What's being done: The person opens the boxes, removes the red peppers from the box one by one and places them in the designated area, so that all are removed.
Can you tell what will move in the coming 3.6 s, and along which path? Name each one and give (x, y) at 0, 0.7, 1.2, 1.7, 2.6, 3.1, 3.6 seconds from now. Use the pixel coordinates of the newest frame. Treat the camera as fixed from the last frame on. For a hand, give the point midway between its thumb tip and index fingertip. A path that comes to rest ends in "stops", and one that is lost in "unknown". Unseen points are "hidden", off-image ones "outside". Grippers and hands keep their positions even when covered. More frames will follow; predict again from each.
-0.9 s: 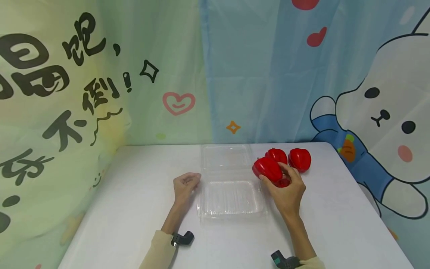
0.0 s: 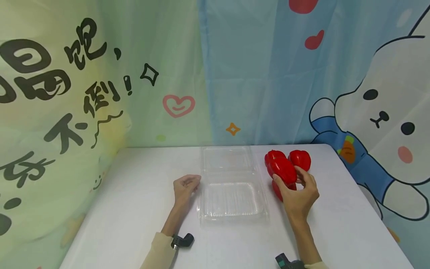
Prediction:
red bell pepper: (282, 169) (293, 172) (300, 174) (309, 176) (312, 185) (310, 187) hidden
right hand: (290, 168) (301, 169) (307, 171) (315, 173) (320, 182) (318, 185) unknown

